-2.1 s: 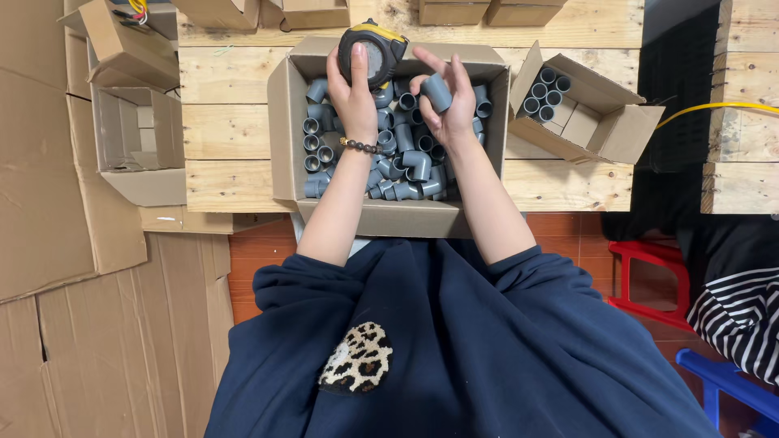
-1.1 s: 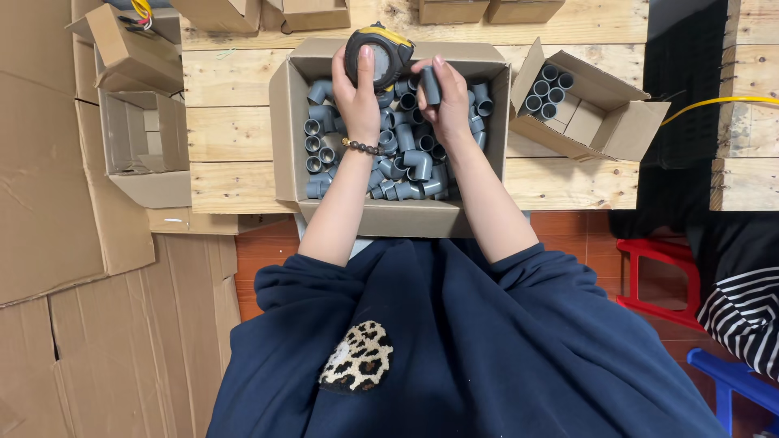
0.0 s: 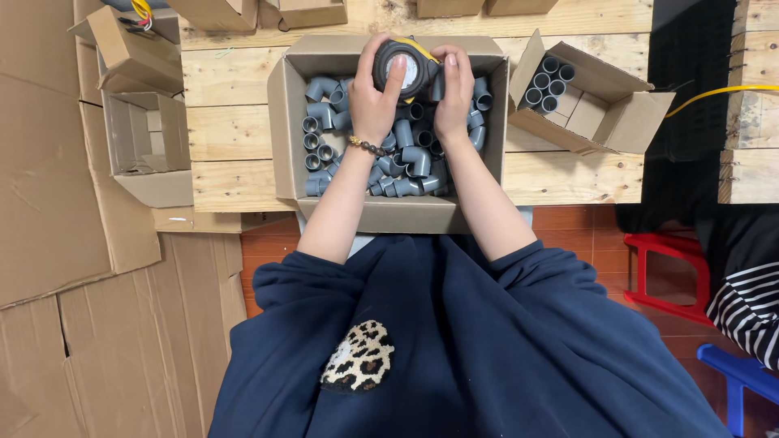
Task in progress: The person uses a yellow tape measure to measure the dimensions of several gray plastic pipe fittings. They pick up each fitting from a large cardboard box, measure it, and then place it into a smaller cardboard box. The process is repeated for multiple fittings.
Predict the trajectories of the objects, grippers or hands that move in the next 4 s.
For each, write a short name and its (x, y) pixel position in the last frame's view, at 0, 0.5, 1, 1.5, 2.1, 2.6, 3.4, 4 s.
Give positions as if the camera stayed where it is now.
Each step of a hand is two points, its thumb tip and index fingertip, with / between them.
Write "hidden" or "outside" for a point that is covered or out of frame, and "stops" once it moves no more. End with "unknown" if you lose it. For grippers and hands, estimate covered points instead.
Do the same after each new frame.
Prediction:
black and yellow tape measure: (404, 67) (418, 78) (421, 79) (425, 82) (410, 71) (415, 70) (418, 73) (407, 67)
gray straight pipe coupling: (438, 83) (459, 80) (462, 81) (470, 68) (458, 54) (463, 54) (468, 53) (457, 43)
left hand: (399, 60)/(389, 37) (414, 66)/(414, 48) (416, 66)/(417, 50) (421, 73)/(419, 53) (403, 62)/(395, 39) (417, 73)/(394, 40) (420, 77)/(398, 46) (403, 61)/(389, 42)
right hand: (453, 56)/(434, 56) (480, 60)/(453, 64) (483, 65)/(456, 65) (490, 53)/(470, 48) (469, 46)/(474, 16) (503, 39)/(455, 12) (502, 39)/(462, 7) (471, 37)/(441, 16)

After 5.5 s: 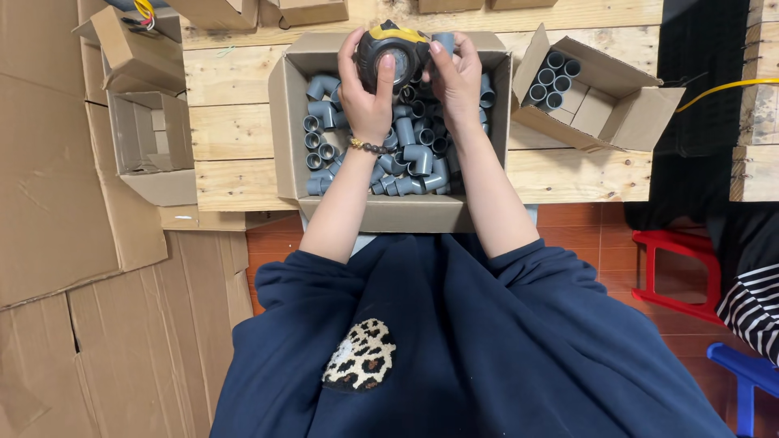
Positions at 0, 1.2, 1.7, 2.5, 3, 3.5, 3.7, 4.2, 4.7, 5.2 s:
black and yellow tape measure: (392, 57) (420, 79) (400, 67) (395, 63) (405, 69) (408, 72) (410, 72) (419, 80) (410, 68) (429, 79)
gray straight pipe coupling: (442, 46) (453, 50) (444, 58) (437, 62) (444, 56) (447, 55) (449, 56) (464, 50) (454, 41) (478, 50)
left hand: (385, 59)/(360, 33) (416, 76)/(405, 45) (394, 69)/(374, 41) (381, 59)/(368, 36) (394, 66)/(382, 42) (396, 66)/(386, 43) (399, 67)/(387, 43) (411, 74)/(403, 51) (408, 70)/(389, 39) (432, 84)/(418, 53)
right hand: (433, 43)/(440, 44) (464, 32)/(443, 31) (462, 37)/(430, 26) (449, 44)/(429, 37) (459, 41)/(443, 40) (462, 44)/(446, 40) (462, 44)/(448, 43) (483, 36)/(466, 34) (471, 34)/(455, 4) (473, 31)/(466, 35)

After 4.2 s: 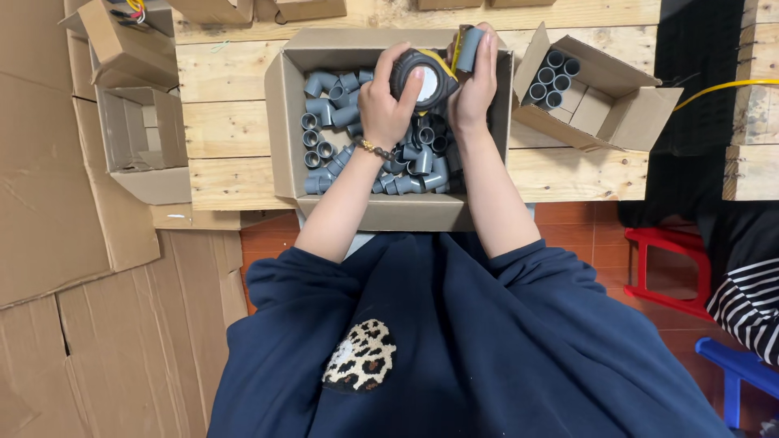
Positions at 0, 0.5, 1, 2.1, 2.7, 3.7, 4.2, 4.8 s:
black and yellow tape measure: (425, 79) (415, 67) (435, 78) (423, 69) (400, 57) (403, 59) (410, 66) (414, 67)
gray straight pipe coupling: (470, 50) (460, 40) (484, 50) (474, 35) (448, 49) (446, 55) (446, 51) (461, 56)
left hand: (417, 73)/(408, 49) (413, 68)/(395, 37) (438, 83)/(424, 51) (421, 69)/(405, 39) (393, 58)/(373, 25) (390, 54)/(377, 29) (401, 60)/(393, 34) (403, 64)/(395, 35)
right hand: (490, 36)/(472, 34) (478, 33)/(462, 2) (479, 31)/(471, 34) (473, 34)/(461, 23) (445, 40)/(431, 46) (449, 44)/(435, 24) (461, 42)/(442, 44) (448, 42)/(444, 54)

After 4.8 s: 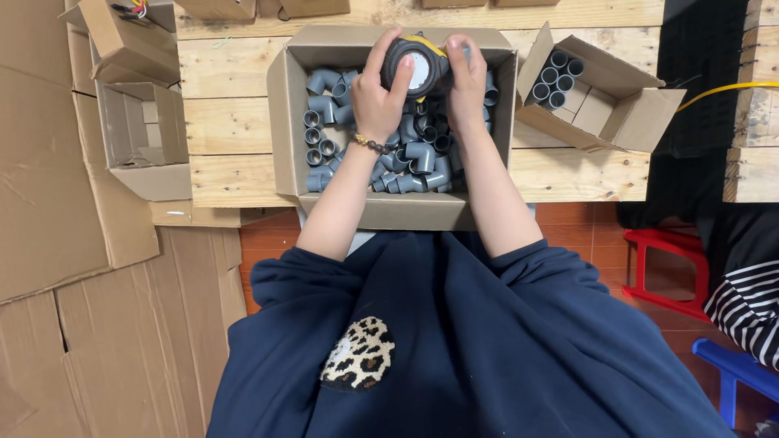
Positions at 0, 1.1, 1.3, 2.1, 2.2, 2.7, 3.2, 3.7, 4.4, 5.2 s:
black and yellow tape measure: (416, 64) (434, 67) (436, 69) (434, 70) (428, 67) (422, 66) (395, 49) (410, 56) (415, 63) (426, 70)
gray straight pipe coupling: (464, 54) (474, 41) (484, 39) (487, 39) (475, 42) (475, 40) (439, 52) (451, 56) (465, 47) (477, 37)
left hand: (406, 61)/(398, 32) (435, 74)/(423, 41) (437, 76)/(426, 45) (436, 75)/(424, 41) (430, 73)/(416, 38) (421, 67)/(408, 33) (385, 51)/(366, 22) (404, 58)/(385, 26) (406, 61)/(393, 31) (420, 67)/(410, 37)
right hand: (451, 40)/(447, 52) (490, 31)/(474, 3) (466, 31)/(470, 16) (483, 29)/(468, 26) (493, 31)/(465, 15) (472, 30)/(462, 23) (444, 40)/(432, 25) (464, 35)/(451, 39) (457, 36)/(453, 45) (471, 32)/(475, 32)

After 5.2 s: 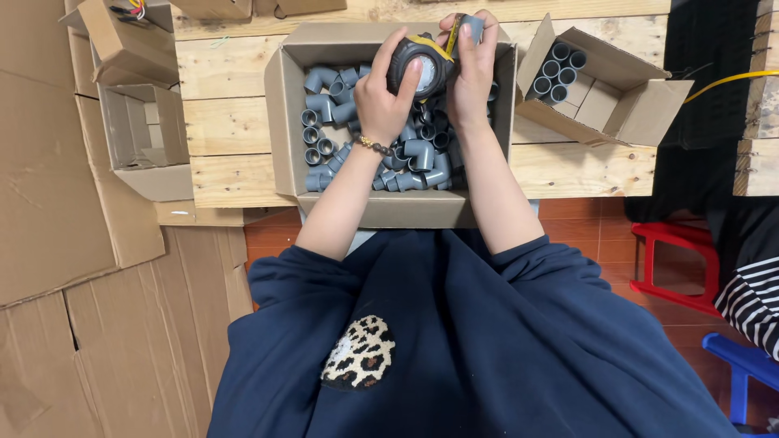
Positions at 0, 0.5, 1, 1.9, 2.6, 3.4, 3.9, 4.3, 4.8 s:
black and yellow tape measure: (421, 67) (414, 63) (394, 58) (400, 58) (401, 59) (402, 61) (400, 59) (397, 58) (378, 57)
gray straight pipe coupling: (472, 32) (475, 38) (526, 57) (605, 78) (592, 69) (589, 68) (589, 70) (587, 72) (585, 76)
left hand: (414, 63)/(404, 33) (404, 62)/(394, 28) (381, 56)/(368, 26) (387, 54)/(375, 23) (393, 55)/(379, 25) (393, 56)/(379, 26) (392, 57)/(376, 26) (386, 54)/(372, 25) (362, 51)/(352, 27)
right hand: (465, 26)/(470, 26) (472, 28)/(469, 15) (527, 46)/(523, 33) (598, 89)/(598, 68) (588, 86)/(598, 70) (591, 83)/(589, 72) (602, 79)/(594, 65) (550, 77)/(545, 64) (430, 118)/(419, 102)

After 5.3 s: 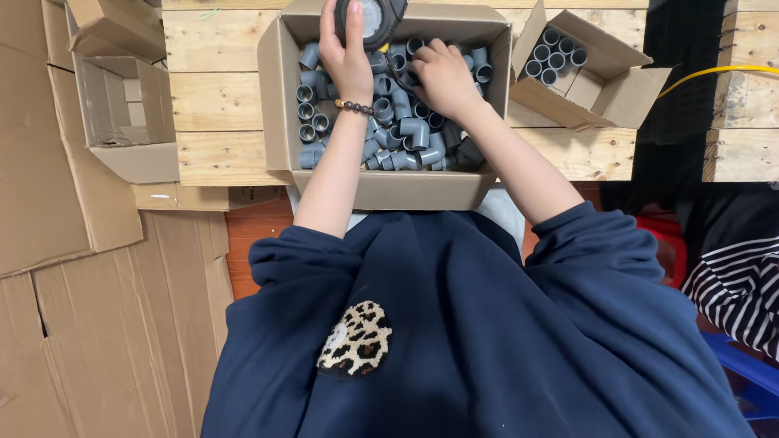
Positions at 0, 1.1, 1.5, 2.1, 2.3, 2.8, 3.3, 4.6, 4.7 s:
black and yellow tape measure: (370, 17) (269, 77) (383, 71) (403, 83) (411, 84) (434, 99) (431, 82) (439, 86) (438, 86)
gray straight pipe coupling: hidden hidden (446, 74) (443, 84) (454, 75) (474, 71) (481, 45) (482, 55) (482, 55)
left hand: (351, 10)/outside (238, 71)/(245, 48) (363, 65)/(359, 38) (391, 78)/(371, 52) (402, 78)/(382, 47) (428, 97)/(422, 68) (437, 97)/(406, 65) (441, 98)/(426, 70) (441, 97)/(424, 69)
right hand: (416, 89)/(417, 70) (354, 145)/(353, 115) (461, 56)/(430, 56) (457, 64)/(432, 58) (452, 63)/(436, 56) (497, 48)/(467, 52) (478, 56)/(462, 32) (497, 59)/(468, 46) (498, 58)/(468, 47)

